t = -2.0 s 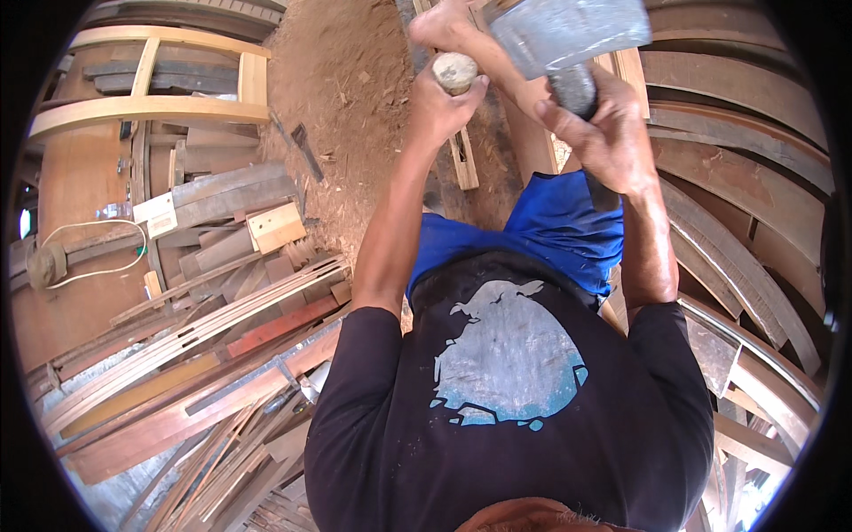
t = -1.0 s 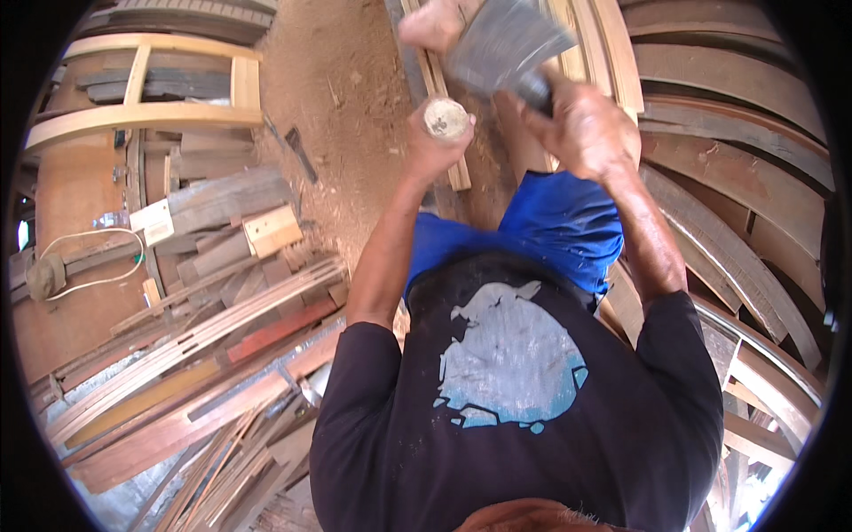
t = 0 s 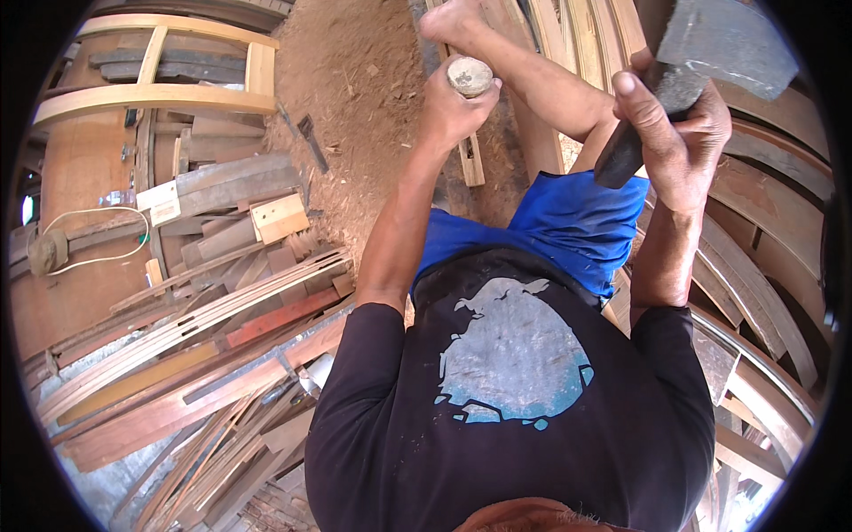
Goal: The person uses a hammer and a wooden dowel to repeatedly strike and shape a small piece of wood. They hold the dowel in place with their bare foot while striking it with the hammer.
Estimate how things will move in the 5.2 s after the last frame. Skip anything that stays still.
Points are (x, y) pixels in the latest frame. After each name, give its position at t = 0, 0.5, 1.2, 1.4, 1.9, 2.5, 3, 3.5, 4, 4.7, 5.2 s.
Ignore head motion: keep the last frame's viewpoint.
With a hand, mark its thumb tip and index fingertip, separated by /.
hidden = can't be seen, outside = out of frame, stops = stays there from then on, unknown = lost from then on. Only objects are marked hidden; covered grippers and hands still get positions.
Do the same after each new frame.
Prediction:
axe-shaped steel hammer: (692, 73) (586, 51) (515, 118) (535, 110) (548, 138) (632, 112) (673, 110) (557, 74) (587, 57) (588, 47) (593, 38)
chisel with brown wooden handle: (469, 80) (482, 115) (479, 127) (487, 128) (486, 113) (462, 63) (482, 93) (475, 105) (468, 82) (430, 70) (421, 92)
left hand: (501, 83)/(482, 78) (507, 120)/(493, 111) (508, 129)/(497, 105) (508, 131)/(497, 103) (505, 126)/(495, 105) (498, 71)/(482, 59) (507, 104)/(495, 82) (500, 114)/(489, 95) (494, 90)/(482, 80) (458, 78)/(434, 64) (451, 85)/(436, 80)
right hand: (615, 79)/(631, 68) (552, 88)/(565, 67) (537, 132)/(547, 118) (540, 143)/(553, 132) (513, 173)/(522, 163) (579, 142)/(583, 138) (588, 120)/(594, 112) (525, 107)/(541, 103) (547, 111)/(553, 87) (542, 99)/(556, 81) (536, 91)/(549, 74)

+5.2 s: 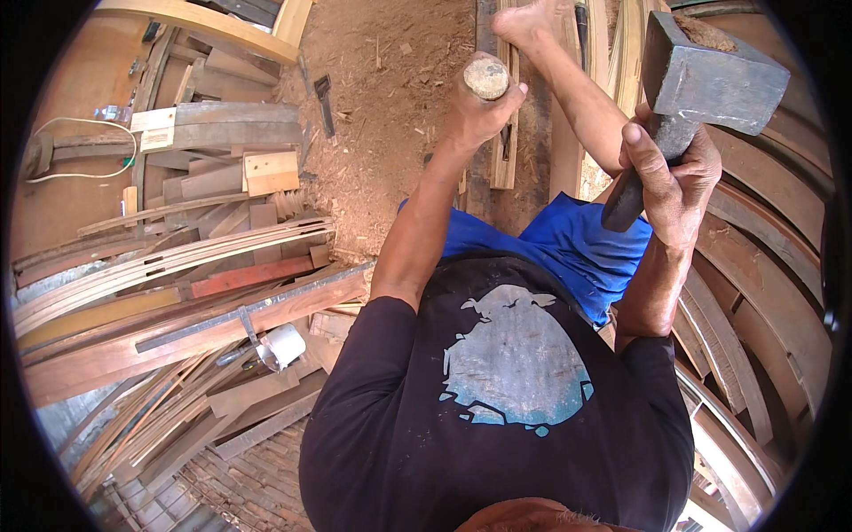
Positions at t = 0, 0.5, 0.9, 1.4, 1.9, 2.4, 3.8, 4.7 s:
axe-shaped steel hammer: (690, 104) (641, 56) (607, 39) (538, 31) (554, 88) (648, 68) (542, 55) (659, 64)
chisel with brown wooden handle: (486, 82) (470, 91) (464, 87) (475, 86) (518, 109) (514, 99) (480, 103) (476, 89)
left hand: (517, 86)/(504, 77) (503, 84)/(490, 82) (494, 80)/(482, 77) (509, 87)/(502, 85) (550, 106)/(537, 82) (546, 104)/(527, 92) (515, 104)/(504, 101) (506, 90)/(493, 84)
right hand: (630, 127)/(638, 115) (588, 93)/(603, 72) (561, 82)/(571, 60) (551, 76)/(553, 49) (585, 114)/(583, 93) (604, 108)/(613, 88) (558, 95)/(557, 58) (603, 92)/(609, 67)

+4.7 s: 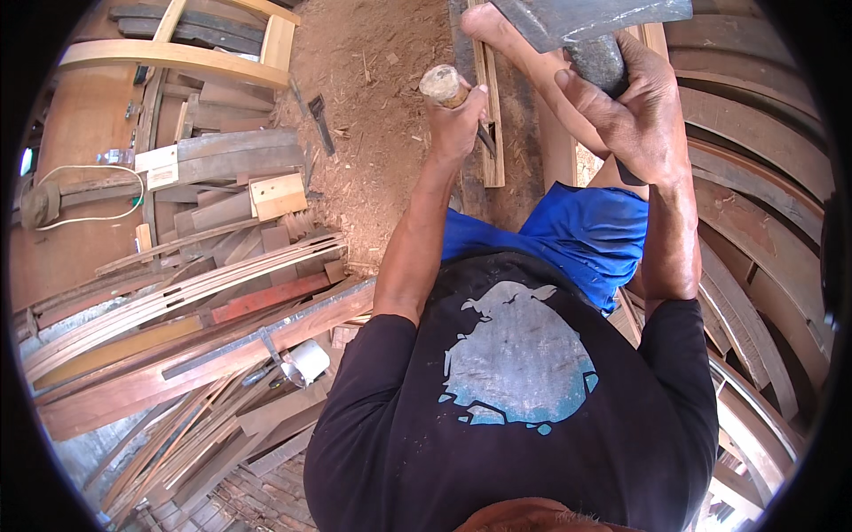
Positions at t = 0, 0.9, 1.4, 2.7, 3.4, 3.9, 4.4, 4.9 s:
axe-shaped steel hammer: (592, 33) (500, 70) (523, 85) (557, 157) (524, 208) (536, 226) stops
chisel with brown wooden handle: (451, 93) (471, 107) (489, 122) (458, 106) (414, 100) (578, 126) (625, 77) (608, 81)
left hand: (482, 89)/(467, 85) (503, 103)/(492, 100) (524, 121)/(510, 114) (495, 100)/(478, 97) (462, 82)/(434, 73) (549, 138)/(564, 91) (516, 165)/(481, 133) (505, 168)/(479, 134)
right hand: (559, 76)/(564, 49) (543, 92)/(534, 64) (551, 119)/(553, 94) (545, 195)/(550, 198) (523, 222)/(532, 215) (568, 94)/(552, 69) (618, 63)/(610, 47) (605, 79)/(605, 76)

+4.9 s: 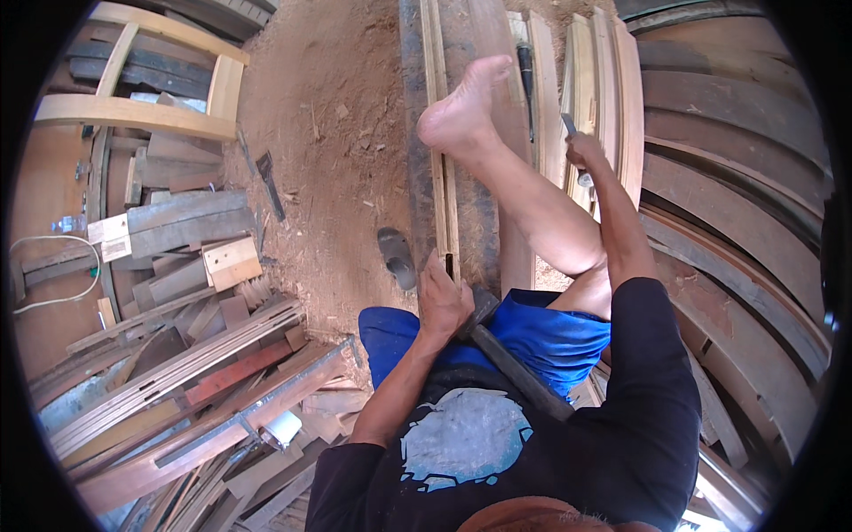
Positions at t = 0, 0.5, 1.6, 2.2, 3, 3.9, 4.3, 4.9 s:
long grooved wooden strip: (442, 166) (442, 166) (442, 166) (442, 166) (448, 124) (449, 124) (442, 113) (435, 108)
left hand: (462, 281)/(435, 248) (463, 286)/(437, 252) (460, 290)/(438, 255) (462, 283)/(436, 250) (459, 258)/(438, 233) (458, 220)/(429, 195) (464, 232)/(437, 201) (465, 234)/(437, 200)
right hand: (576, 150)/(576, 145) (529, 111)/(542, 100) (541, 95)/(538, 80) (527, 100)/(537, 104) (540, 170)/(547, 179) (546, 150)/(552, 146) (541, 113)/(543, 112) (541, 104)/(544, 103)

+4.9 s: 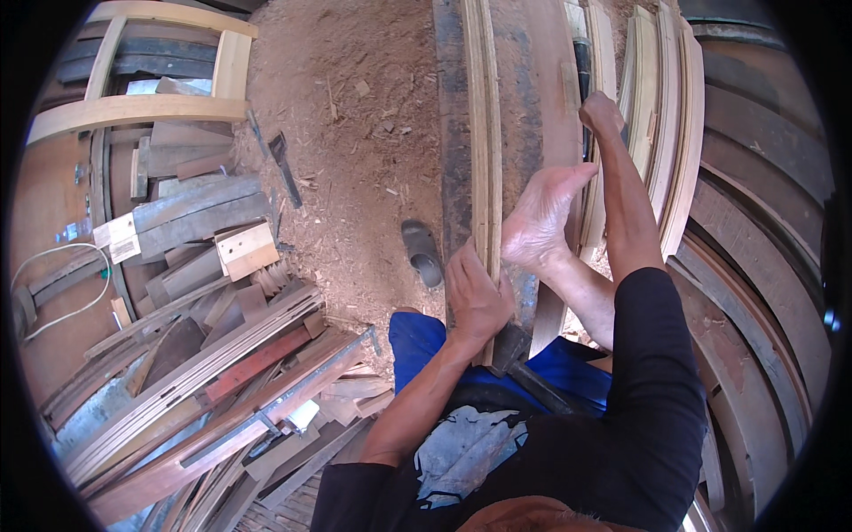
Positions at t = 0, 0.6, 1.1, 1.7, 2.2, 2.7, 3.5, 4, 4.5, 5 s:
axe-shaped steel hammer: (519, 367) (519, 367) (519, 367) (512, 353) (528, 367) (604, 434) (560, 478) (584, 503) (568, 485) (550, 459)
long chisel with black handle: (583, 77) (609, 90) (519, 292) (407, 371) (392, 442) (453, 438) (479, 369) (496, 445) (490, 447) (485, 426)
long grooved wooden strip: (485, 160) (487, 176) (510, 384) stops
left hand: (501, 274)/(473, 237) (501, 270)/(471, 236) (471, 248)/(456, 222) (436, 338)/(425, 324) (429, 394)/(414, 385) (499, 378)/(483, 374) (519, 319)/(510, 305) (529, 382)/(531, 380) (523, 387)/(525, 381) (515, 373)/(514, 366)
right hand: (592, 108)/(594, 105) (609, 111)/(609, 119) (525, 301)/(518, 292) (518, 363)/(535, 341) (531, 393)/(538, 369) (564, 429)/(567, 421) (572, 438)/(601, 418) (581, 477)/(603, 463) (570, 465)/(594, 458) (564, 449)/(574, 441)

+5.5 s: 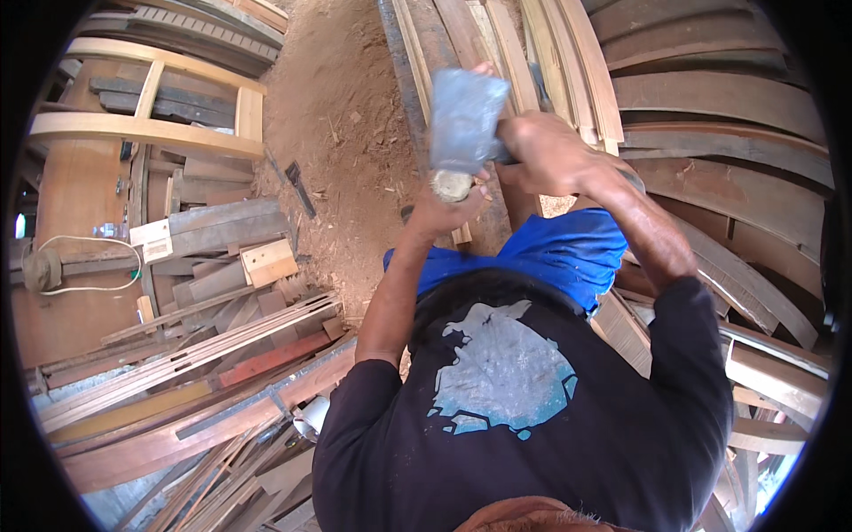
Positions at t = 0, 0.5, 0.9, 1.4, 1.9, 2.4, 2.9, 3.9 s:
axe-shaped steel hammer: (482, 130) (562, 172) (548, 172) (552, 167) (558, 170) (554, 207) (514, 203) (660, 91)
long chisel with black handle: (453, 188) (477, 273) (455, 240) (431, 249) (438, 220) (440, 218) (449, 210) (407, 111)
long grooved wooden strip: (421, 86) (421, 86) (421, 86) (421, 86) (421, 86) (427, 106) (429, 119) (442, 149)
left hand: (479, 190)/(478, 175) (499, 261)/(498, 253) (486, 222)/(479, 217) (457, 248)/(468, 208) (453, 222)/(460, 183) (457, 215)/(453, 185) (456, 212)/(443, 186) (440, 101)/(426, 103)
right hand: (509, 162)/(511, 146) (531, 191)/(538, 195) (520, 195)/(528, 195) (522, 189)/(534, 189) (526, 188)/(537, 190) (521, 239)/(528, 219) (494, 256)/(499, 243) (556, 117)/(563, 107)

